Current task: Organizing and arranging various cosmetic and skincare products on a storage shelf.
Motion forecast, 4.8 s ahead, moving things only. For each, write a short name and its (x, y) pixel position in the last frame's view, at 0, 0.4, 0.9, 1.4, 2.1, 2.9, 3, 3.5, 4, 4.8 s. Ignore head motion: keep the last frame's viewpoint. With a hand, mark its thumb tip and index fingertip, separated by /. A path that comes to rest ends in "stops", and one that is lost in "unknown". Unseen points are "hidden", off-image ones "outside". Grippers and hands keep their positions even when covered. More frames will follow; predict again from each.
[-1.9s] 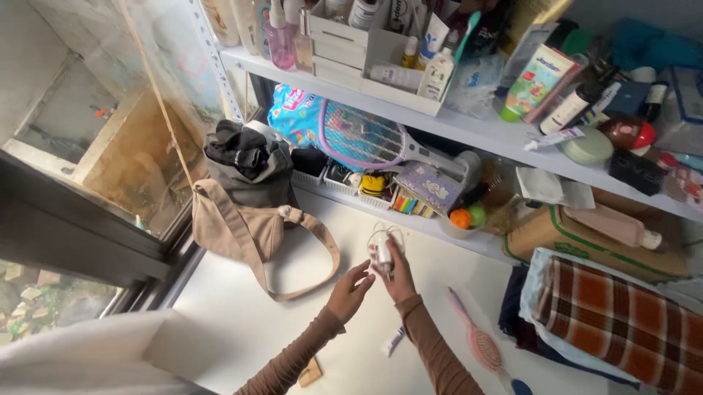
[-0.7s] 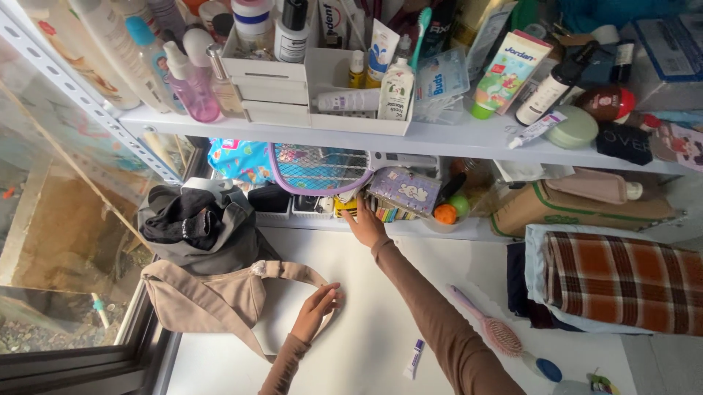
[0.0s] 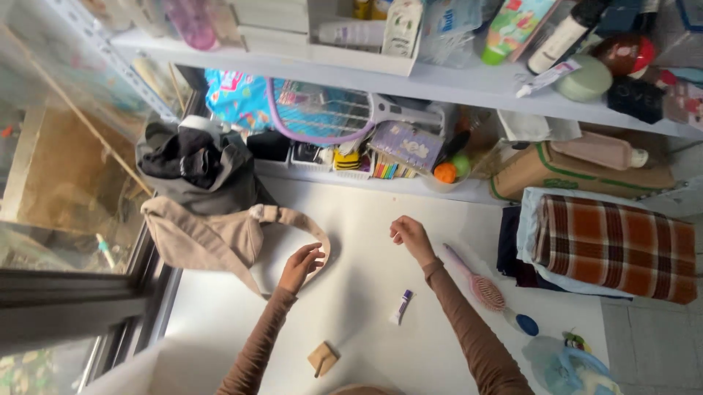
small white tube with purple cap: (401, 307) (401, 307) (396, 308) (410, 323) (585, 177) outside outside (407, 14) outside (394, 66)
wooden stand with peg: (322, 359) (322, 359) (333, 351) (356, 316) (388, 280) (316, 193) (305, 178) (352, 141) (310, 157) (286, 168)
pale lilac cosmetic tube: (351, 33) (351, 33) (351, 33) (351, 33) (351, 33) (351, 33) (351, 33) (351, 33) (351, 33) outside
left hand: (315, 251)/(321, 244) (317, 332)/(309, 313) (330, 361)/(335, 353) (356, 315)/(358, 313) (389, 277)/(388, 274) (302, 177)/(312, 174) (299, 156)/(308, 154) (350, 97)/(348, 116) (306, 128)/(305, 133) (279, 140)/(284, 141)
right hand: (396, 222)/(396, 233) (364, 298)/(361, 298) (413, 305)/(398, 296) (406, 329)/(408, 314) (533, 178)/(536, 163) outside (371, 7)/outside (386, 38)/(387, 28) (388, 24)/outside outside

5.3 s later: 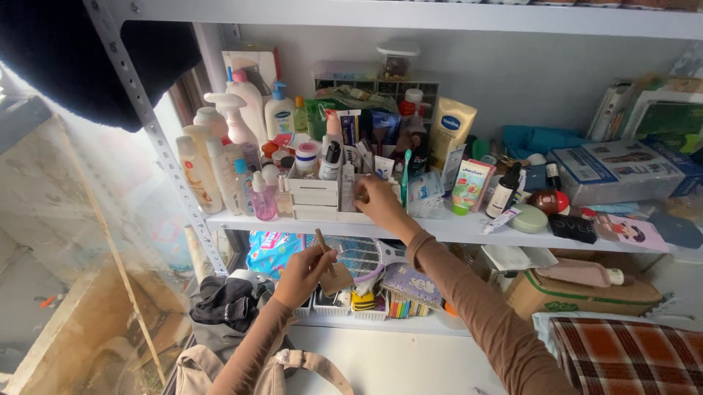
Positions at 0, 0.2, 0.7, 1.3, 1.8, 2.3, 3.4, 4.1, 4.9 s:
small white tube with purple cap: (382, 213) (382, 213) (382, 213) (382, 213) (382, 213) (364, 199) stops
wooden stand with peg: (334, 275) (341, 276) (368, 288) (331, 300) (331, 299) (331, 300) (383, 304) (371, 333) outside
white and lilac ointment tube with white cap: (502, 219) (502, 219) (496, 220) (391, 185) (401, 193) hidden (404, 198) stops
clear cotton buds box: (425, 190) (425, 190) (425, 190) (425, 190) (425, 190) (425, 190) (425, 190) (425, 190) (448, 236)
left hand: (334, 255)/(332, 258) (338, 256)/(339, 258) (364, 267)/(366, 267) (331, 277)/(332, 281) (332, 277)/(332, 282) (330, 278)/(329, 282) (380, 283)/(379, 287) (368, 319)/(365, 320) (383, 372)/(377, 340)
right hand: (354, 202)/(358, 188) (369, 197)/(371, 193) (491, 220)/(505, 226) (394, 185)/(402, 180) (390, 212)/(396, 207) (363, 188)/(363, 185) (498, 214)/(527, 200) (429, 205)/(433, 191) (461, 254)/(464, 237)

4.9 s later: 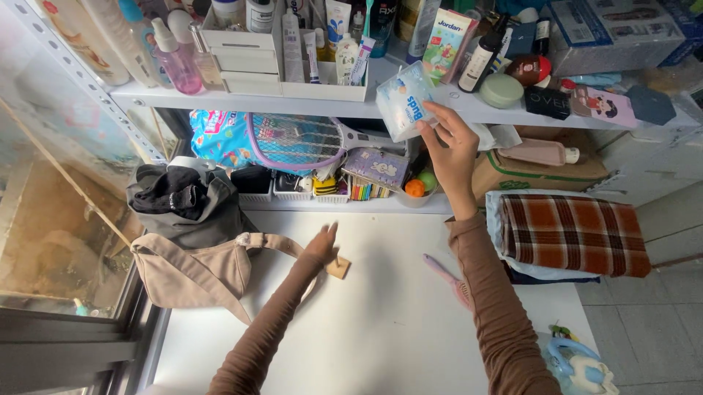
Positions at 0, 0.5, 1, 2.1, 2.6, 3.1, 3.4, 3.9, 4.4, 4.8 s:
clear cotton buds box: (405, 102) (378, 218) (410, 304) (467, 338) (437, 330) (423, 319) (419, 314) (414, 318) (423, 326) (435, 334)
left hand: (342, 247)/(337, 220) (347, 203)/(377, 198) (373, 268)/(402, 264) (462, 371)/(446, 290) (434, 374)/(421, 282) (428, 334)/(415, 279) (429, 322)/(419, 294) (415, 317)/(409, 290) (428, 330)/(416, 292) (429, 342)/(431, 306)
right hand: (418, 124)/(423, 104) (389, 252)/(391, 230) (425, 328)/(444, 264) (505, 333)/(482, 295) (474, 306)/(456, 276) (447, 312)/(427, 300) (446, 310)/(429, 295) (445, 335)/(418, 294) (441, 341)/(431, 300) (437, 359)/(435, 320)

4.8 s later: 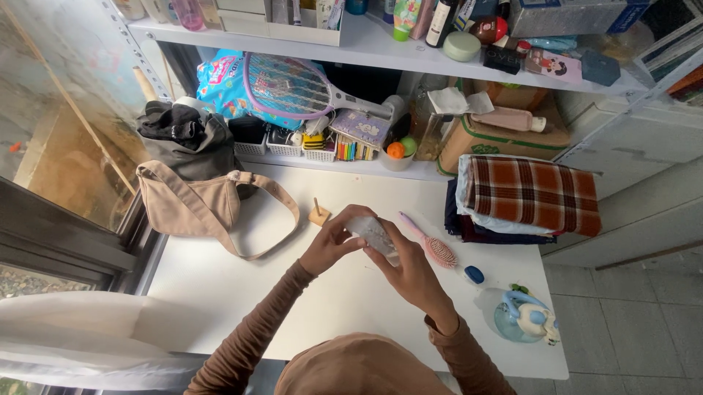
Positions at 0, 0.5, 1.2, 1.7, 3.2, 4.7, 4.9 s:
clear cotton buds box: (370, 234) (377, 230) (385, 242) (383, 249) (367, 257) (361, 34) (361, 34)
left hand: (367, 243)/(373, 216) (362, 237)/(364, 210) (367, 232)/(377, 214) (372, 242)/(379, 221) (369, 241)/(372, 214) (322, 132)/(330, 126) (321, 134)/(329, 128)
right hand: (367, 250)/(372, 223) (373, 251)/(381, 217) (414, 237)/(394, 224) (385, 254)/(383, 219) (386, 246)/(383, 211) (399, 34)/(405, 20) (448, 34)/(464, 20)

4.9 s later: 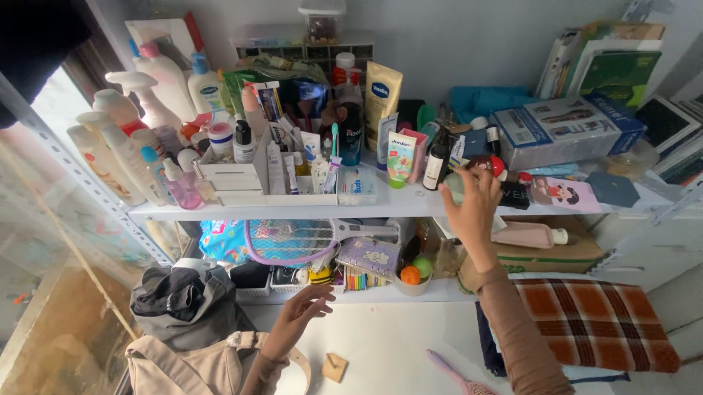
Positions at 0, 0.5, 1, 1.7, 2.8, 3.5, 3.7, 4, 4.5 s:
round pale green jar: (456, 187) (453, 188) (361, 183) (360, 180) (360, 180) hidden hidden hidden (346, 179)
blue-grey hexagonal compact: (613, 189) (613, 189) (613, 189) (613, 189) (443, 178) (351, 171) (352, 171) (350, 171) (365, 165)
left hand: (323, 301)/(332, 288) (334, 310)/(343, 299) (321, 313)/(330, 303) (382, 306)/(391, 298) (397, 300)/(405, 293) (308, 320)/(318, 312) (310, 319)/(321, 313) (308, 307)/(319, 299) (335, 182)/(336, 169)
right hand: (443, 187)/(456, 173) (439, 191)/(459, 184) (353, 192)/(361, 173) (536, 196)/(544, 192) (445, 199)/(463, 176) (342, 187)/(359, 160) (342, 191)/(358, 154) (342, 187)/(353, 158) (358, 180)/(371, 150)

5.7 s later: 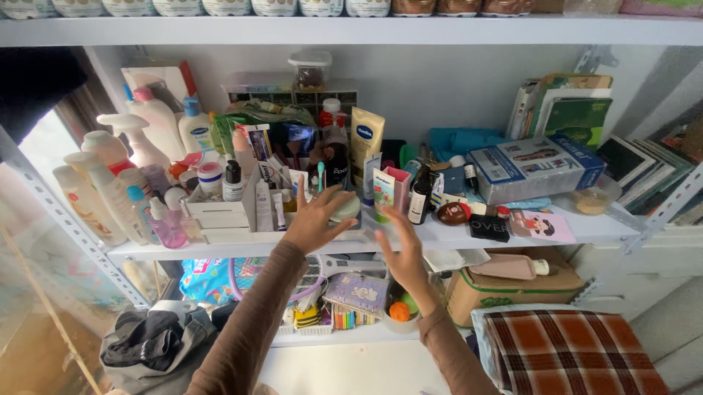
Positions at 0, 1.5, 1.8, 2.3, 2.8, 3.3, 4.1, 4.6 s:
round pale green jar: (343, 206) (326, 196) (339, 202) stops
black rectangular makeup compact: (489, 228) (346, 215) (344, 220) stops
dark pump bottle with white label: (420, 196) (420, 196) (420, 196) (420, 196) (421, 201) (382, 219) (375, 220) (375, 220)
left hand: (355, 224)/(352, 195) (339, 212)/(327, 175) (349, 222)/(339, 186) (273, 233)/(275, 221) (327, 260)/(332, 246) (324, 280)/(331, 269) (328, 272)/(336, 261) (325, 245)/(332, 235)
right hand: (377, 233)/(383, 210) (354, 225)/(350, 211) (354, 227)/(366, 202) (346, 230)/(351, 211) (412, 212)/(435, 188) (372, 229)/(388, 211) (389, 214)/(390, 211) (415, 180)/(416, 182)

